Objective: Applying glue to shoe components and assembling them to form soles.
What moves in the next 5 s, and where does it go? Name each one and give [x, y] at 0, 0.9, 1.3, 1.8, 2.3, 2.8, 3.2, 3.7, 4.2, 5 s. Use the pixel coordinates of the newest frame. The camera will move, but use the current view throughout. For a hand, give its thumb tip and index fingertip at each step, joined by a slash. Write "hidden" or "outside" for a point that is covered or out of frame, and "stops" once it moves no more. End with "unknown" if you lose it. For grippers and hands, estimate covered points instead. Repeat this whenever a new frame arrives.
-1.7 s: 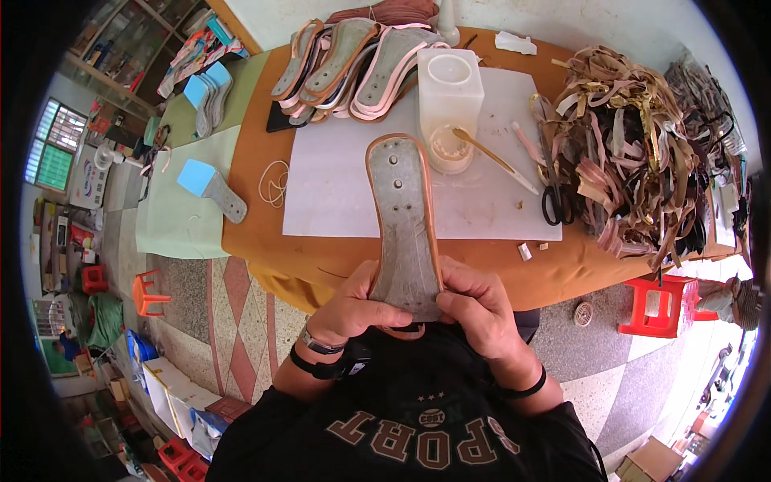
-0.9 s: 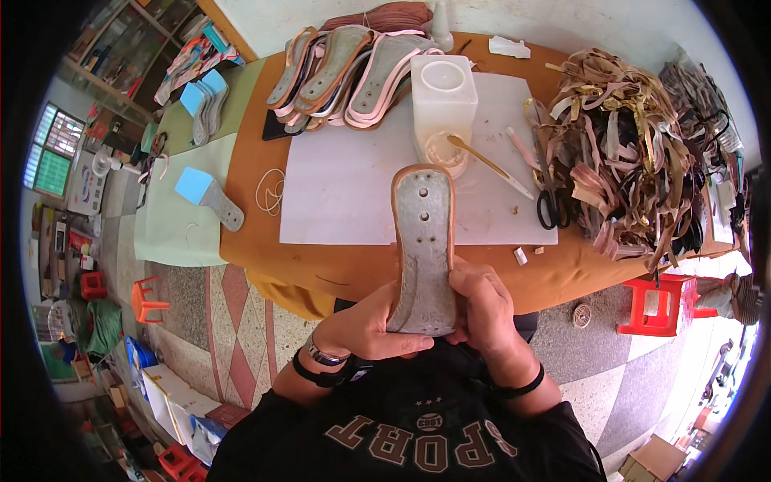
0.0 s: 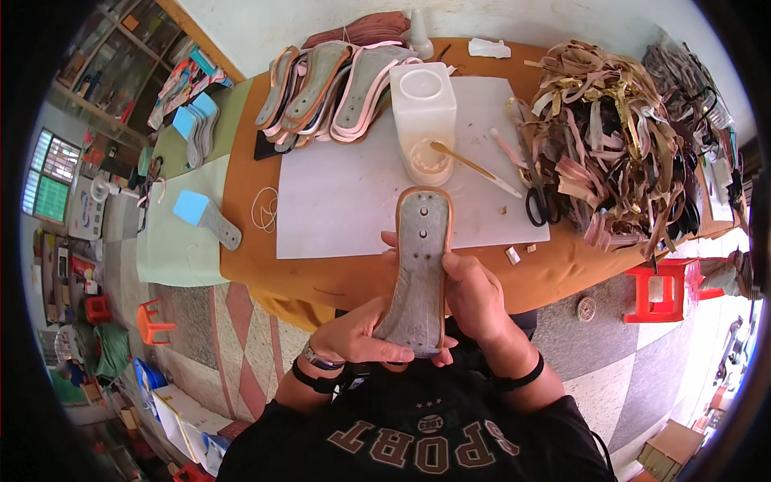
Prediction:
gray insole with brown trim: [420, 272] [437, 282] [449, 306] [449, 299] [450, 299] [431, 307] [360, 274] [327, 228] [327, 234] [336, 239]
left hand: [409, 358]/[447, 317] [415, 371]/[455, 330] [405, 389]/[451, 363] [427, 371]/[460, 344] [432, 370]/[466, 351] [422, 368]/[462, 354] [352, 328]/[412, 297] [312, 226]/[333, 191] [297, 240]/[326, 201] [321, 266]/[317, 203]
right hand: [444, 260]/[394, 243] [467, 245]/[399, 246] [496, 226]/[406, 236] [499, 225]/[426, 235] [494, 220]/[442, 240] [479, 220]/[433, 240] [462, 200]/[399, 198] [377, 273]/[373, 262] [368, 280]/[364, 259] [398, 253]/[383, 245]

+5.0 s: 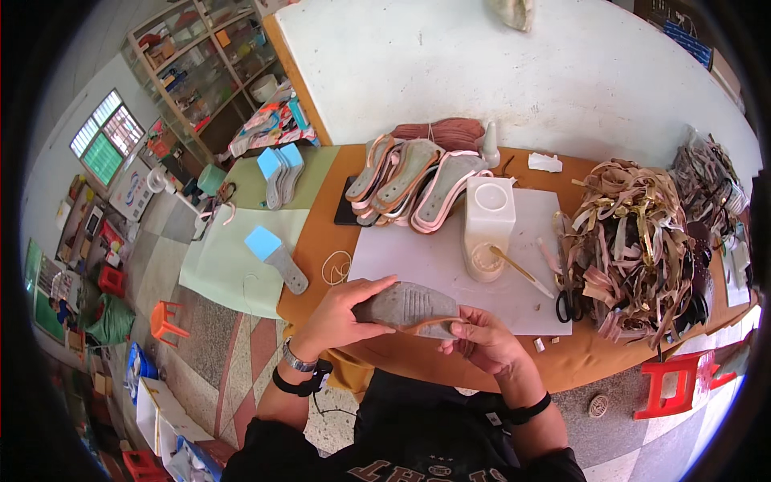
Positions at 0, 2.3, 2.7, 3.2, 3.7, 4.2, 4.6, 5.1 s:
gray insole with brown trim: [404, 308] [403, 171] stops
gray insole with blue toe: [277, 257] [277, 257] [276, 262] [273, 256] [417, 275] [460, 290] [466, 297] [462, 300]
left hand: [386, 328]/[398, 278] [299, 232]/[254, 223] [286, 248]/[241, 242] [279, 240]/[244, 245] [414, 268]/[398, 255] [434, 297]/[433, 286] [435, 303]/[436, 294] [435, 307]/[436, 296]
right hand: [452, 329]/[440, 321] [464, 336]/[457, 332] [463, 335]/[457, 331] [459, 341]/[456, 333] [454, 328]/[460, 315] [511, 312]/[512, 303] [537, 290]/[540, 281] [538, 285]/[539, 280]

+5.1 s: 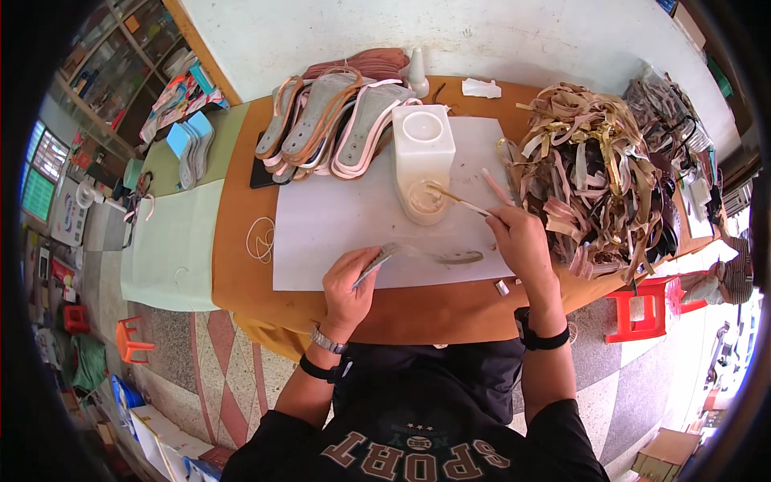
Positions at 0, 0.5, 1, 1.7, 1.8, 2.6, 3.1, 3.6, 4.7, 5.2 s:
yellowed glue toothbrush: [467, 205] [464, 203] [466, 208] [448, 252] [447, 253] [446, 259] [462, 261] [478, 262] [438, 259] [465, 261]
right hand: [491, 222]/[493, 216] [483, 216]/[483, 209] [491, 223]/[490, 217] [482, 290]/[481, 270] [481, 290]/[480, 270] [476, 292]/[476, 274] [490, 296]/[491, 278] [506, 294]/[507, 278] [465, 290]/[466, 275] [486, 296]/[487, 279]

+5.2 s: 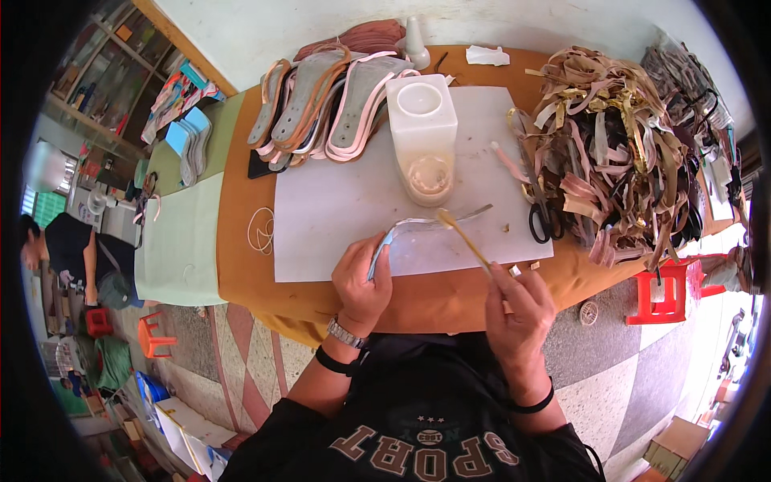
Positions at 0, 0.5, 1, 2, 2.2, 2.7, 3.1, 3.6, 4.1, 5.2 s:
gray insole with blue toe: [417, 222] [420, 221] [415, 221] [406, 221] [403, 229] [415, 239] [431, 241] [424, 229] stops
yellowed glue toothbrush: [472, 247] [495, 247] [514, 234] [538, 226] [531, 226] [499, 254] [492, 255] [479, 256] [475, 246] [477, 235]
right hand: [495, 285]/[496, 268] [517, 284]/[519, 267] [532, 269]/[536, 253] [549, 272]/[553, 256] [551, 282]/[557, 264] [527, 299]/[532, 283] [519, 299]/[522, 282] [506, 291]/[507, 274] [499, 277]/[498, 262] [502, 267]/[502, 252]

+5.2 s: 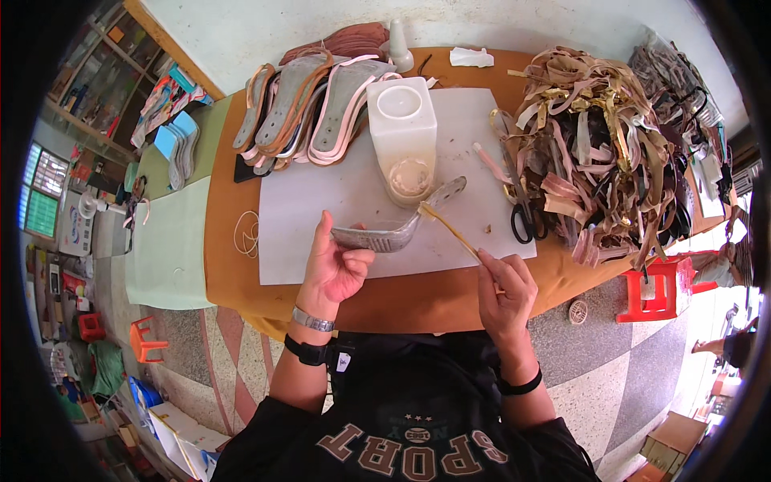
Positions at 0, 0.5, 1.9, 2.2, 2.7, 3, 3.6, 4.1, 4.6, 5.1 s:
gray insole with blue toe: [408, 227] [409, 226] [409, 223] [410, 224] [412, 222] [411, 223] [411, 219] [391, 219] [390, 218] [397, 221]
yellowed glue toothbrush: [459, 236] [464, 227] [460, 228] [478, 217] [486, 217] [497, 213] [502, 213] [494, 219] stops
left hand: [317, 210]/[359, 226] [316, 210]/[359, 226] [315, 210]/[358, 225] [317, 210]/[359, 225] [321, 209]/[357, 225] [319, 209]/[361, 223] [325, 212]/[362, 216] [303, 217]/[352, 221] [302, 220]/[350, 220] [308, 222]/[352, 224]
right hand: [484, 267]/[484, 252] [485, 261]/[485, 246] [489, 262]/[491, 247] [494, 254]/[497, 240] [503, 252]/[505, 237] [510, 247]/[512, 236] [514, 244]/[515, 234] [506, 271]/[515, 255] [494, 269]/[502, 261] [495, 267]/[504, 258]

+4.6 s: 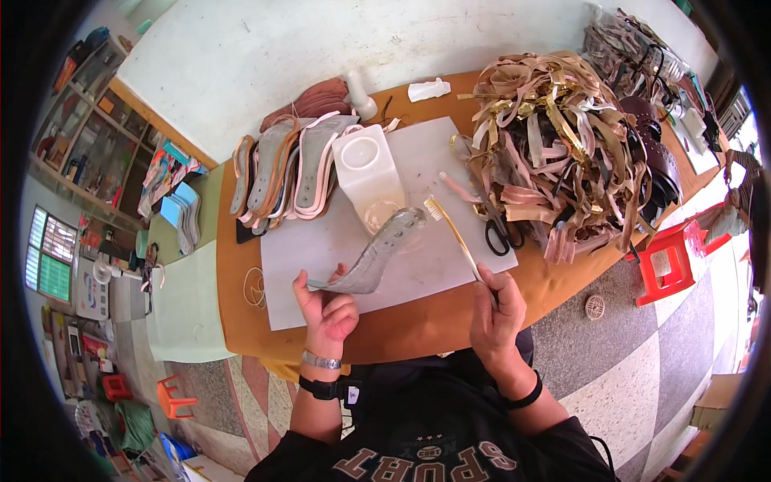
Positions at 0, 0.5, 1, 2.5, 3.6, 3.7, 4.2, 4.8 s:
gray insole with blue toe: [375, 257] [381, 258] [382, 259] [382, 262] [393, 266] stops
yellowed glue toothbrush: [459, 239] [459, 237] [463, 241] [475, 236] [457, 248] [461, 243] [467, 238] [478, 237]
left hand: [298, 270]/[339, 264] [304, 271]/[342, 267] [304, 270]/[343, 266] [306, 276]/[342, 266] [318, 271]/[349, 267] stops
right hand: [474, 286]/[478, 276] [473, 283]/[478, 274] [482, 282]/[484, 274] [492, 281]/[494, 269] [484, 282]/[483, 272] [486, 278]/[486, 268] [490, 276]/[489, 267] [495, 276]/[497, 268]

